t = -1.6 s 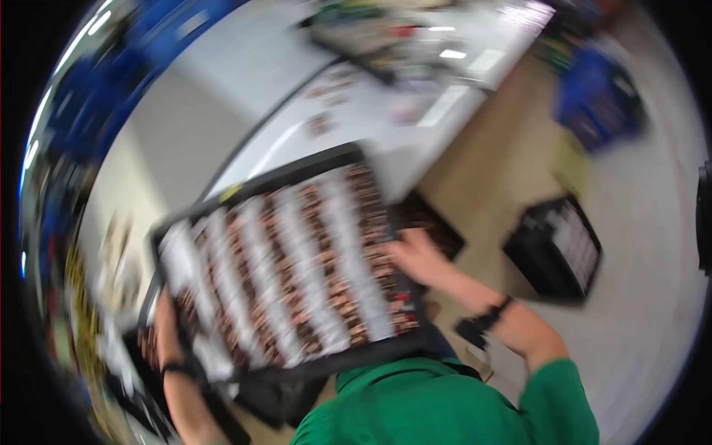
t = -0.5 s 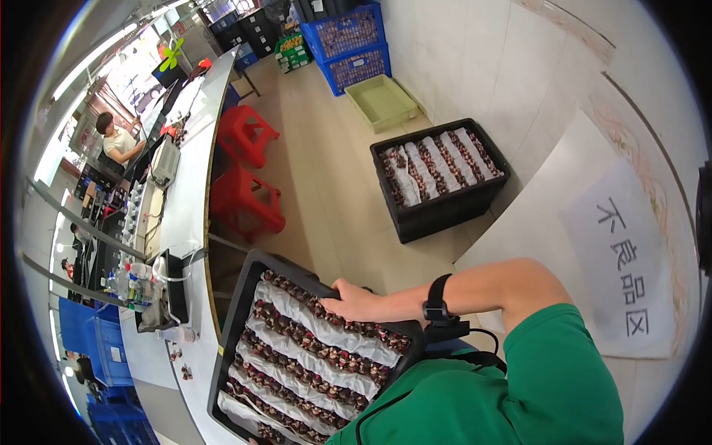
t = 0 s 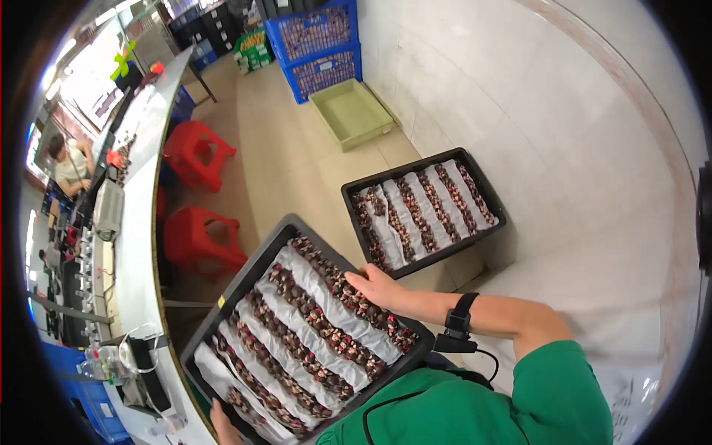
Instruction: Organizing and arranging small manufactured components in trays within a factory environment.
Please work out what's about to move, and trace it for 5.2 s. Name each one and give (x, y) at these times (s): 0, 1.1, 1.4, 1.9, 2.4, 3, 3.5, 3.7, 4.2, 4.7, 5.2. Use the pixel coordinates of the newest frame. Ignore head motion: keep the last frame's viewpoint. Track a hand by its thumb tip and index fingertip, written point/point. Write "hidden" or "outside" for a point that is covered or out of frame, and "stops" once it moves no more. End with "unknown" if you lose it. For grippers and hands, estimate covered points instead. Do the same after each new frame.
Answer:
black tray filled with rows of figurines: (303, 339) (267, 281) (269, 279) (262, 285) (298, 289) (301, 299) (302, 302) (304, 304) (303, 305) (261, 286) (257, 284)
left hand: (212, 397)/(222, 395) (206, 277)/(211, 275) (200, 273)/(206, 273) (196, 278)/(201, 277) (219, 291)/(221, 282) (232, 323)/(231, 309) (231, 326)/(229, 311) (231, 324)/(229, 310) (228, 278)/(232, 285) (226, 274)/(231, 281) (225, 273)/(231, 279)
right hand: (345, 274)/(355, 277) (387, 271)/(413, 274) (392, 308)/(416, 310) (353, 356)/(359, 338) (394, 347)/(394, 346) (383, 363)/(383, 365) (375, 366)/(375, 370) (377, 369)/(377, 372) (374, 368)/(378, 373) (251, 302)/(253, 299) (236, 277)/(234, 270)

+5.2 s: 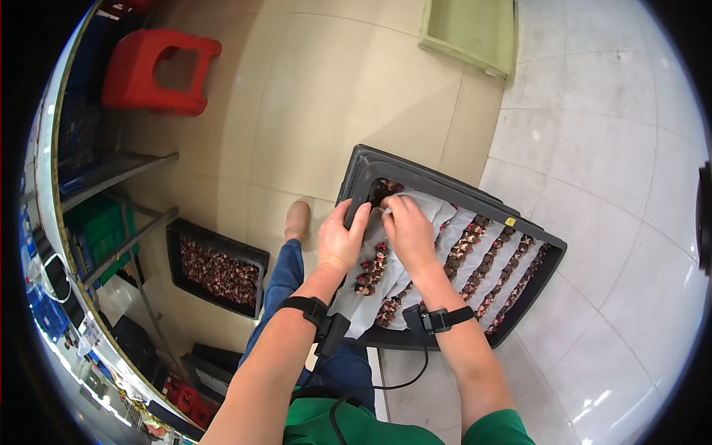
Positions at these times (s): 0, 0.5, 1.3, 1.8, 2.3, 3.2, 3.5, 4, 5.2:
right hand: (384, 216)/(386, 203) (381, 213)/(372, 191) (384, 214)/(378, 191) (384, 215)/(383, 189) (379, 212)/(378, 192) (375, 216)/(376, 211) (373, 210)/(376, 210) (377, 214)/(378, 212) (381, 229)/(392, 206)

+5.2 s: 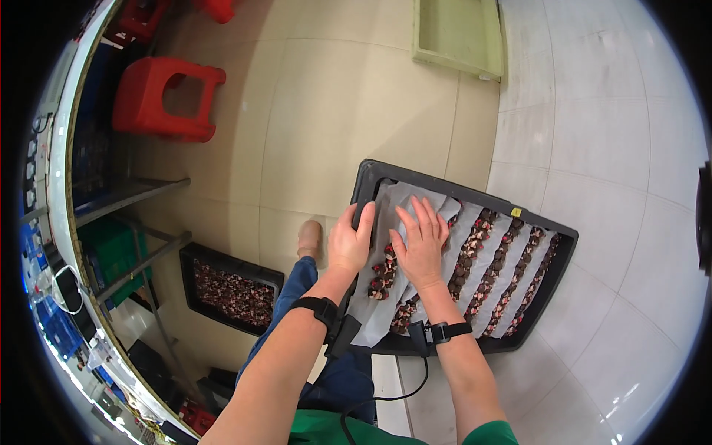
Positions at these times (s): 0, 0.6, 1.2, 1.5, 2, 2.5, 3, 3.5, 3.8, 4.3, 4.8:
black tray filled with rows of figurines: (456, 261) (451, 266) (445, 269) (445, 271) (460, 267) (476, 259) (476, 259) (476, 259) (476, 259) hidden hidden
left hand: (370, 205)/(353, 206) (361, 201)/(341, 206) (365, 197)/(342, 200) (365, 194)/(344, 196) (218, 372)/(218, 368) (246, 417)/(247, 409) (240, 418)/(244, 419) (242, 409)/(245, 406) (267, 424)/(270, 418) (297, 426)/(302, 421) (300, 439)/(303, 435)
right hand: (392, 233)/(400, 208) (418, 272)/(435, 256) (339, 324)/(343, 322) (343, 322)/(348, 322) (353, 304)/(359, 305) (364, 359)/(368, 355) (342, 418)/(347, 412) (328, 404)/(332, 398) (368, 360)/(373, 360) (285, 356)/(289, 349) (256, 405)/(258, 399)

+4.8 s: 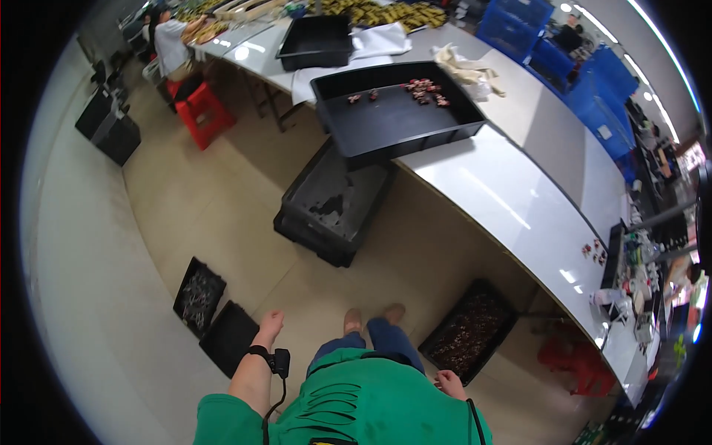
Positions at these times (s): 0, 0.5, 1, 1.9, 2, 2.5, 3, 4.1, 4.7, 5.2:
gray tray with torn paper liner: (337, 195) (337, 195) (337, 195) (340, 201) (340, 202) (378, 217) (398, 251) (400, 289) (398, 280) (408, 268)
black tray with worn paper liner: hidden hidden (301, 237) (301, 237) (301, 237) (301, 237) (301, 237) (301, 237) (336, 202) (319, 198)
left hand: (282, 315)/(281, 314) (284, 343)/(283, 345) (273, 288)/(271, 289) (314, 320)/(305, 309) (317, 320)/(307, 308) (319, 320)/(309, 309) (317, 311)/(309, 299) (332, 243)/(329, 252) (318, 242)/(318, 251) (291, 224)/(291, 231)
right hand: (437, 374)/(436, 374) (436, 292)/(435, 294) (402, 319)/(405, 322) (373, 233)/(373, 239) (373, 234)/(373, 238) (428, 259)/(427, 264) (440, 308)/(437, 312) (411, 352)/(406, 360) (431, 337)/(430, 346) (439, 321)/(439, 329)

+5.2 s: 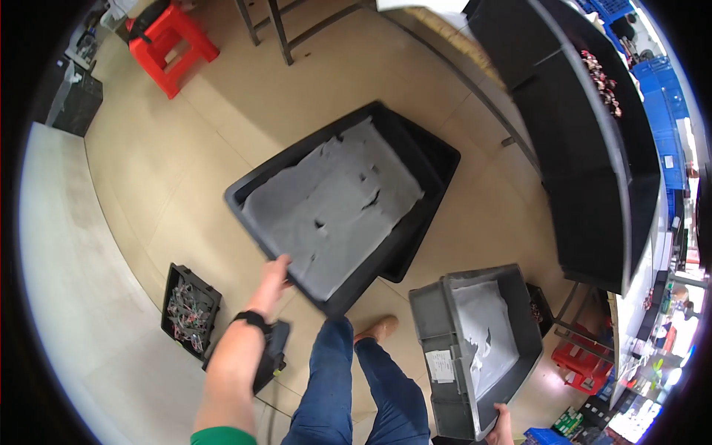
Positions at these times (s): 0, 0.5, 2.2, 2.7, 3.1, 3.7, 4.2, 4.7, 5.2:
gray tray with torn paper liner: (478, 347) (434, 235) hidden hidden (619, 8) hidden hidden hidden hidden
black tray with worn paper liner: (334, 206) (208, 354) (543, 4) (678, 193) (650, 211) (630, 203) (644, 186) stops
black tray with a few loose figurines: (584, 145) (584, 145) (584, 145) (584, 145) (584, 145) outside outside outside outside
left hand: (288, 257)/(287, 262) (187, 429)/(193, 428) (102, 414)/(112, 388) unknown
right hand: (497, 404)/(491, 403) (478, 297)/(475, 295) unknown

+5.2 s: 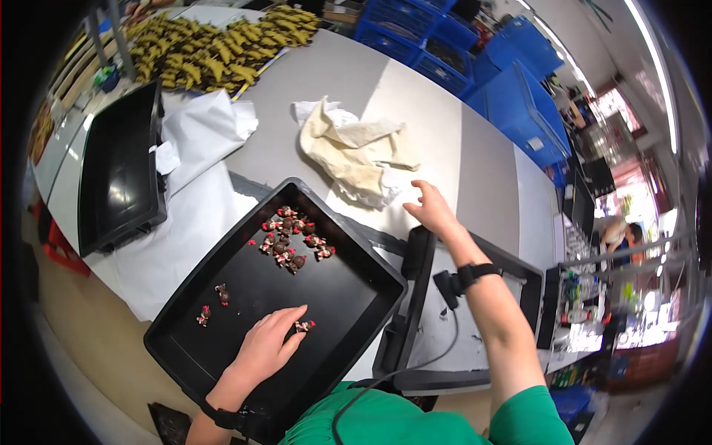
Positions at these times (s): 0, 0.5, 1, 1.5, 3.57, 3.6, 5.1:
crumpled white paper sheet: (373, 178) (382, 154) (509, 171) (466, 309) (475, 316) (477, 315) (458, 312)
left hand: (302, 336)/(303, 309) (292, 322)/(290, 293) (340, 284)/(331, 226) (414, 342)/(444, 337) (435, 302)/(448, 282) (436, 299)/(449, 280) (455, 324)/(465, 304)
right hand: (406, 206)/(415, 182) (410, 158)/(410, 164) (623, 173)/(608, 147) (539, 314)/(540, 298) (527, 292)/(533, 290) (531, 290)/(538, 287) (499, 302)/(502, 295)

